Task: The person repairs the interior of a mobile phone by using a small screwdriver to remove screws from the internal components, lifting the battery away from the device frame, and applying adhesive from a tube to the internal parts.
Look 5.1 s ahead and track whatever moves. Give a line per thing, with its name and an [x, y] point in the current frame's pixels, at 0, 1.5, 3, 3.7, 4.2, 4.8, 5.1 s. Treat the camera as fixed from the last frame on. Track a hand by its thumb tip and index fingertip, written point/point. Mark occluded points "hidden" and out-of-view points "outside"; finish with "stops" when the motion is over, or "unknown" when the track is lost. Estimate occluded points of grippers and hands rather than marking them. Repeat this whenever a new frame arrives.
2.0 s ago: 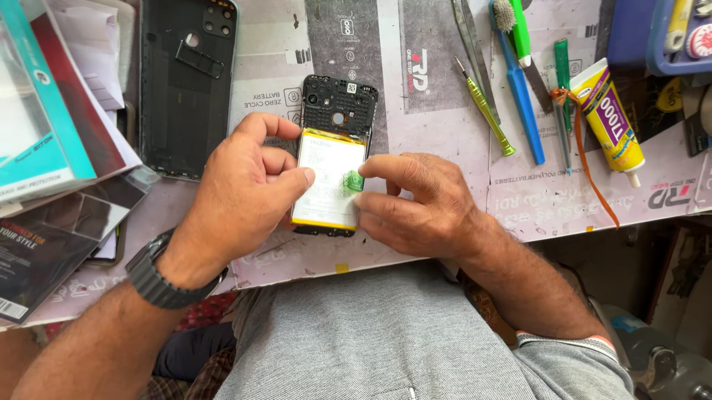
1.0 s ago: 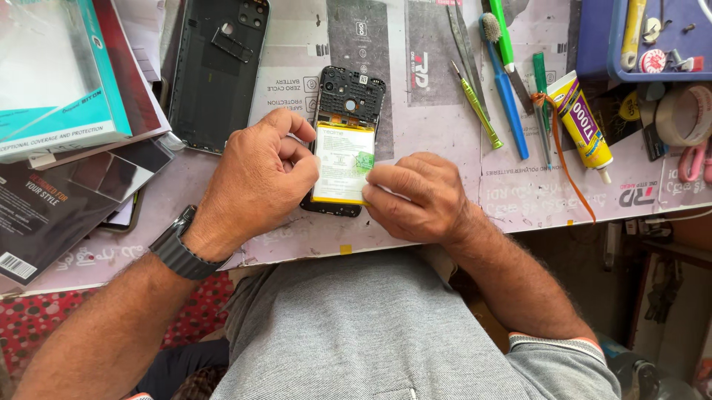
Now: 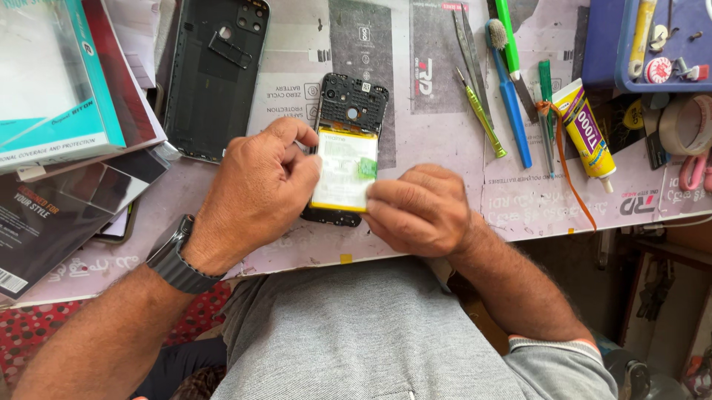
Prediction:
opened black smartphone: [346, 148] [341, 178] [351, 151] [350, 145] [346, 141] stops
white phone battery with yellow edges: [345, 170] [361, 121] [354, 175] [346, 161] [342, 155] stops
left hand: [308, 158]/[311, 145] [330, 130]/[329, 126] [321, 168]/[339, 156] [302, 185]/[323, 147] [315, 196]/[319, 156] [311, 165]/[317, 147] [319, 155]/[317, 138]
right hand: [365, 205]/[374, 205] [416, 126]/[416, 122] [398, 190]/[395, 171] [363, 211]/[370, 185] [362, 207]/[363, 186] [357, 196]/[357, 186] [358, 201]/[358, 191]

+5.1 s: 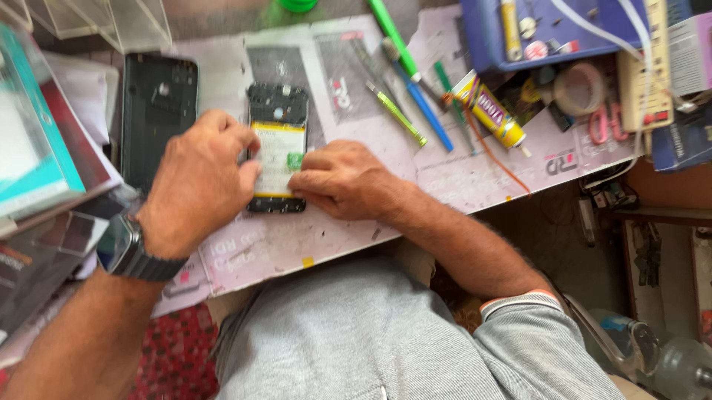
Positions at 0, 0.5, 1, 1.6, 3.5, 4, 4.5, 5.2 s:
opened black smartphone: [277, 148] [283, 146] [292, 147] [285, 143] hidden [288, 157] stops
small lime-green screwdriver: [396, 113] [385, 113] [380, 124] [344, 104] hidden hidden [362, 118] [344, 144]
right hand: [300, 197]/[297, 187] [395, 130]/[394, 111] [390, 142]/[366, 124] [314, 102]/[327, 93] unknown

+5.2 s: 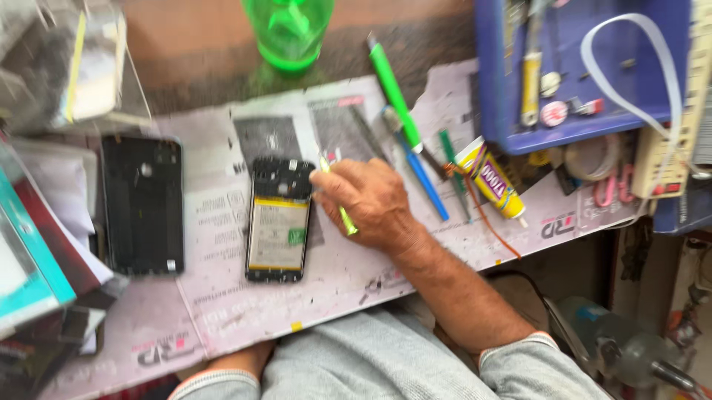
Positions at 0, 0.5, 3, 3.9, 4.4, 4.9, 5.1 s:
opened black smartphone: [279, 220] [279, 220] [277, 271] [284, 234] [277, 229] [285, 229] [285, 229]
white phone battery with yellow edges: [278, 233] [278, 233] [272, 284] [279, 257] [269, 248] [277, 244] [277, 246]
small lime-green screwdriver: [338, 200] [332, 208] hidden [326, 261] [279, 345] [298, 326] [299, 318]
left hand: [320, 238]/[312, 240] [347, 258]/[341, 257] [259, 305]/[248, 302] [252, 275]/[245, 251] [233, 260]/[240, 244] [249, 253]/[247, 240] [247, 254]/[243, 244]
right hand: [319, 197]/[317, 177] [310, 178]/[316, 173] [300, 231]/[309, 232] [307, 230]/[319, 212] [296, 313]/[295, 298] [310, 294]/[311, 284] [310, 289]/[314, 274]

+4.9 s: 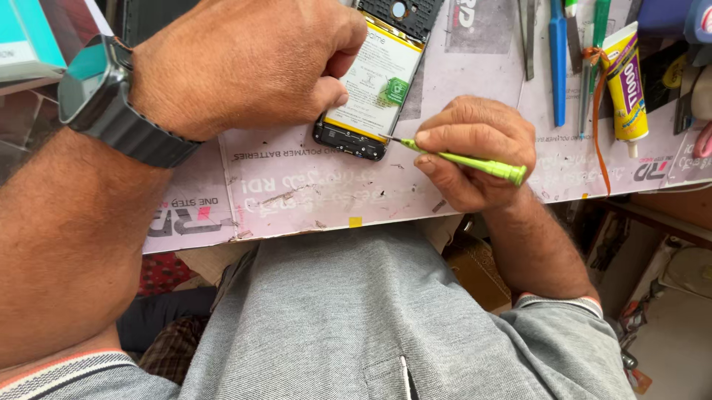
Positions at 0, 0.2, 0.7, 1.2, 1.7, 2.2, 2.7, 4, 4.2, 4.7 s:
opened black smartphone: [378, 69] [377, 70] [370, 65] [370, 60] [370, 63] [368, 64] [370, 55] [370, 53] [374, 53] [373, 60]
small lime-green screwdriver: [458, 159] [460, 149] [469, 136] [453, 80] [451, 81] [461, 68] stops
yellow T7000 glue tube: [626, 87] [626, 87] [626, 87] [626, 87] [626, 87] [626, 87] [626, 87] [603, 58] [600, 62] [685, 46]
left hand: [335, 83]/[335, 64] [330, 84]/[328, 69] [329, 94]/[318, 72] [330, 92]/[319, 68] [326, 90]/[311, 69] [325, 89]/[312, 74] [318, 81]/[313, 63] [318, 66]/[322, 53] [321, 67]/[325, 52] [388, 33]/outside
right hand: [412, 151]/[424, 135] [415, 144]/[429, 124] [417, 132]/[439, 110] [433, 71]/[428, 59] [440, 70]/[435, 62] [450, 74]/[438, 65] [375, 111]/[401, 60] [615, 80]/[629, 66] [606, 105]/[636, 77] outside/[705, 61]

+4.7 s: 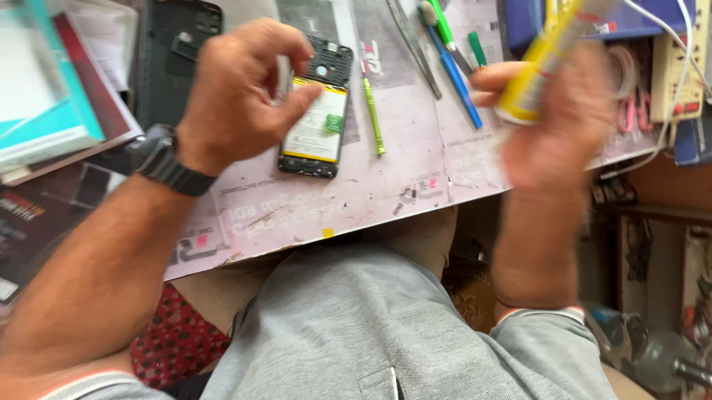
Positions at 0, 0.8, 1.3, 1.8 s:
yellow T7000 glue tube: [547, 58] [379, 43] [385, 38] [390, 32]
left hand: [316, 90]/[304, 59] [284, 29]/[291, 72] [283, 40]/[284, 57] [297, 47]/[285, 61]
right hand: [561, 70]/[537, 62] [334, 64]/[347, 19] [334, 61]/[340, 20] [353, 46]/[359, 12]

